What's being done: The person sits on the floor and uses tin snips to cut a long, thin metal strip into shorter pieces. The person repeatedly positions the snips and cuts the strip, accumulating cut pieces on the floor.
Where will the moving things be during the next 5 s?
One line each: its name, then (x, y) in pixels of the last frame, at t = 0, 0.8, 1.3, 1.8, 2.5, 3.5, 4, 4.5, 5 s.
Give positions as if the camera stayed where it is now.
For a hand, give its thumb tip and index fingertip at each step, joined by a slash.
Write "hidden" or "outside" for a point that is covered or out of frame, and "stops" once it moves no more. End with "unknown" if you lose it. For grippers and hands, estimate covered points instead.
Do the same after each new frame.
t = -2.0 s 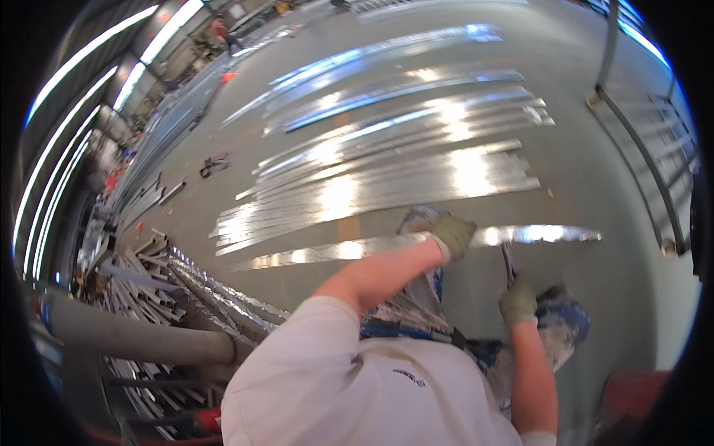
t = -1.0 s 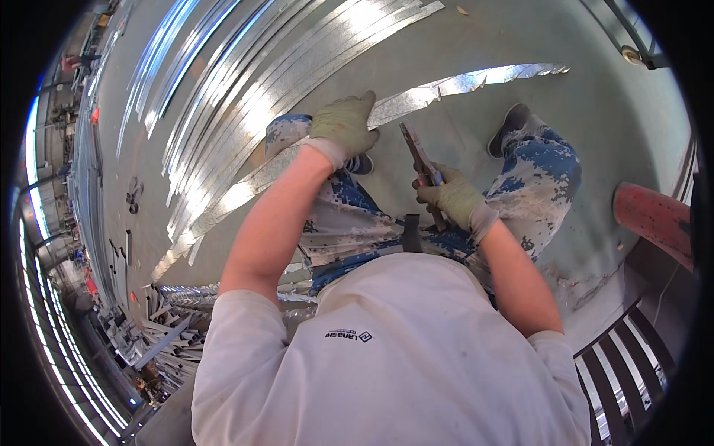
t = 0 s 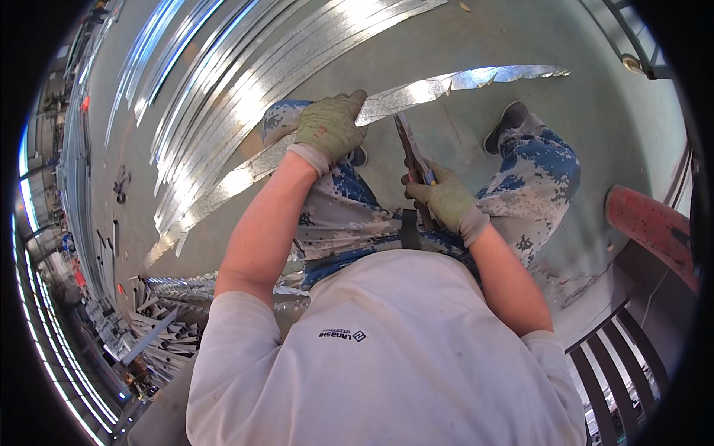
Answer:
long notched shiny metal strip: (376, 107) (376, 106) (379, 103) (304, 130) (301, 122) (398, 90) (393, 94) stops
metal tin snips: (416, 163) (415, 159) (418, 155) (434, 137) (441, 118) (448, 150) (440, 149) stops
left hand: (362, 124)/(359, 100) (365, 127)/(360, 98) (367, 121)/(364, 97) (370, 111)/(378, 93) (383, 93)/(388, 84) (384, 106)/(382, 87) (381, 111)/(380, 85) stops
right hand: (409, 185)/(407, 177) (402, 185)/(403, 159) (409, 187)/(405, 149) (443, 174)/(447, 127) (463, 153)/(461, 102) (440, 174)/(440, 154) (434, 177)/(433, 157) (432, 174)/(429, 157) (430, 170)/(426, 150)

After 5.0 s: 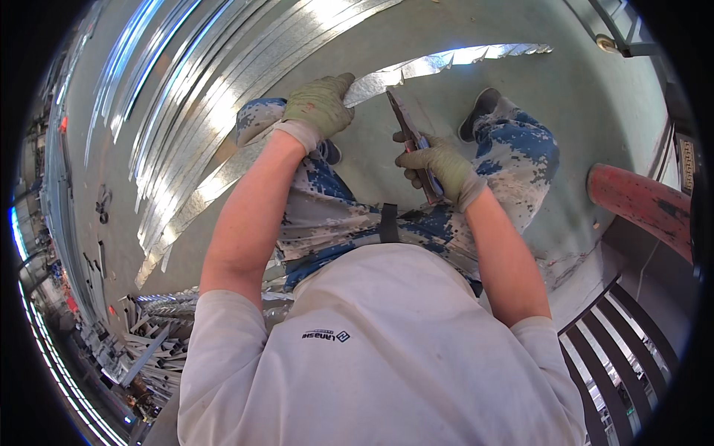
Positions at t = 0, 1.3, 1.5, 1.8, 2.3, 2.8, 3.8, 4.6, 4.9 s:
long notched shiny metal strip: (361, 89) (354, 90) (351, 93) (349, 93) (350, 92) (351, 93) (370, 73) (394, 67) (382, 86)
metal tin snips: (413, 138) (424, 119) (413, 133) (386, 152) (383, 150) (385, 149) (402, 109) (438, 79) (442, 100)
left hand: (350, 108)/(348, 79) (336, 111)/(336, 84) (333, 113)/(331, 89) (333, 115)/(332, 90) (336, 114)/(333, 90) (337, 115)/(335, 87) (348, 99)/(352, 81) (369, 84)/(374, 78) (361, 103)/(360, 88)
right hand: (403, 162)/(398, 142) (425, 143)/(428, 124) (415, 157)/(414, 139) (382, 178)/(382, 165) (378, 179)/(375, 161) (375, 175)/(374, 154) (419, 133)/(427, 118) (460, 109)/(469, 91) (462, 122)/(472, 102)

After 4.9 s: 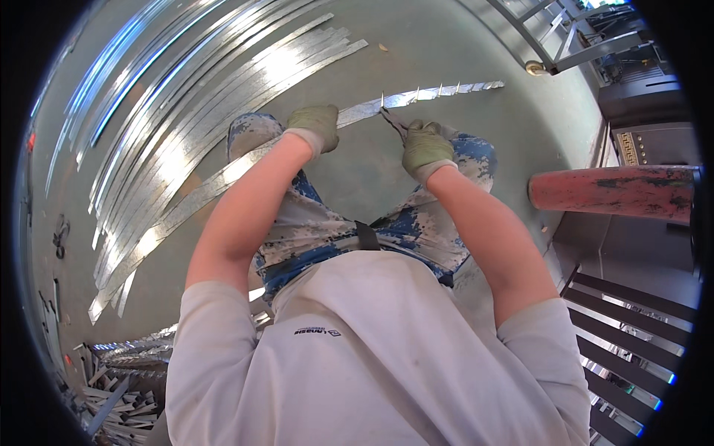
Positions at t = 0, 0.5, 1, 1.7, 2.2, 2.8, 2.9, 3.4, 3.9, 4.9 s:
long notched shiny metal strip: (349, 115) (340, 111) (329, 124) (328, 125) (327, 126) (328, 126) (328, 126) (332, 126) (339, 115) (330, 119)
metal tin snips: (398, 126) (400, 125) (385, 160) (375, 162) (376, 161) (377, 159) (378, 159) (373, 147) (380, 134) (361, 167)
left hand: (332, 129)/(330, 117) (324, 128)/(325, 110) (314, 139)/(315, 119) (312, 138)/(313, 121) (313, 144)/(312, 119) (313, 143)/(312, 118) (313, 143)/(312, 119) (313, 138)/(317, 122) (321, 127)/(321, 114) (319, 137)/(314, 116)
right hand: (415, 141)/(423, 126) (410, 150)/(420, 134) (382, 179)/(378, 173) (368, 182)/(365, 171) (369, 175)/(364, 165) (370, 173)/(365, 164) (373, 173)/(367, 167) (378, 170)/(381, 165) (390, 150)/(393, 147) (354, 184)/(352, 177)

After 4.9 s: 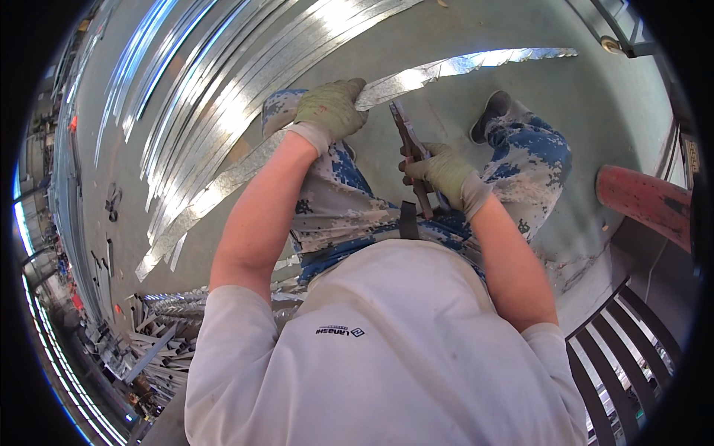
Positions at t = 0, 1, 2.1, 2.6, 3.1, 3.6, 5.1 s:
long notched shiny metal strip: (377, 91) (375, 92) (379, 89) (389, 77) (391, 72) (381, 80) (374, 89)
metal tin snips: (412, 148) (406, 146) (403, 132) (416, 108) (429, 90) (440, 90) (429, 132)
left hand: (363, 114)/(359, 87) (361, 114)/(357, 90) (361, 111)/(362, 84) (373, 100)/(370, 81) (357, 84)/(366, 75) (362, 96)/(355, 74) (358, 108)/(358, 81)
right hand: (402, 169)/(402, 158) (399, 166)/(399, 154) (406, 158)/(404, 139) (432, 136)/(440, 120) (447, 110)/(452, 95) (462, 109)/(468, 93) (416, 147)/(416, 134)

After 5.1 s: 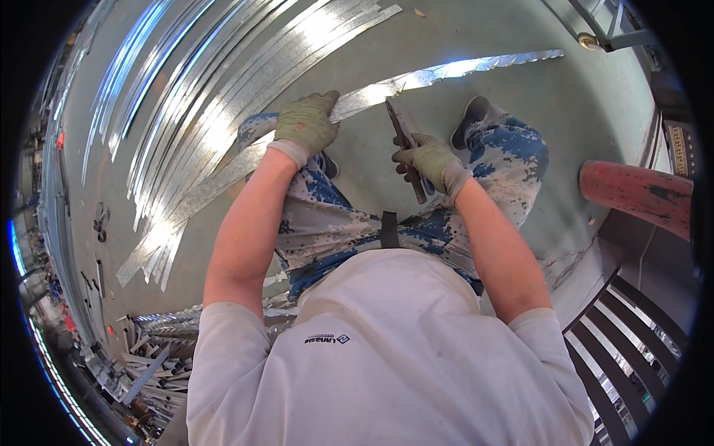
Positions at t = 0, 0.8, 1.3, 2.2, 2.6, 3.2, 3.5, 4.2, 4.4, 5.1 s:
metal tin snips: (406, 143) (405, 141) (402, 129) (410, 122) (410, 120) (398, 156) (382, 158) stops
right hand: (394, 158)/(394, 146) (394, 159)/(392, 143) (401, 153)/(402, 143) (412, 149)/(419, 124) (417, 148)/(422, 130) (394, 177)/(391, 164) (374, 183)/(372, 164) (373, 182)/(371, 164) (371, 179)/(369, 161) (373, 178)/(366, 158)

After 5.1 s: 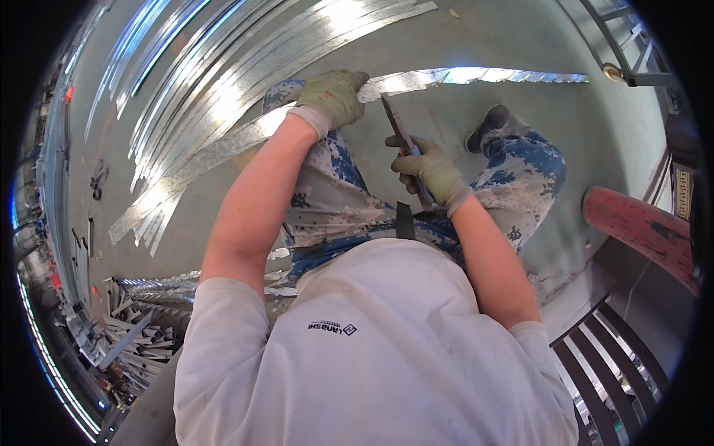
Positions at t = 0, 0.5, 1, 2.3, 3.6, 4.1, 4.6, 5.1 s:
long notched shiny metal strip: (382, 85) (390, 82) (388, 81) (401, 77) (384, 84) (383, 86) (386, 87) (392, 85)
metal tin snips: (405, 143) (406, 128) (424, 119) (447, 98) (425, 134) (431, 134) (429, 114) (435, 123)
left hand: (359, 104)/(363, 77) (363, 98)/(369, 74) (354, 95)/(363, 76) (364, 84)/(369, 76) (360, 103)/(356, 78) (357, 104)/(355, 81) (356, 103)/(359, 91) (365, 98)/(366, 83)
right hand: (395, 165)/(389, 145) (405, 157)/(415, 132) (426, 151)/(433, 126) (460, 119)/(472, 99) (416, 144)/(416, 135) (420, 148)/(416, 134) (434, 139)/(438, 133) (432, 140)/(434, 136)

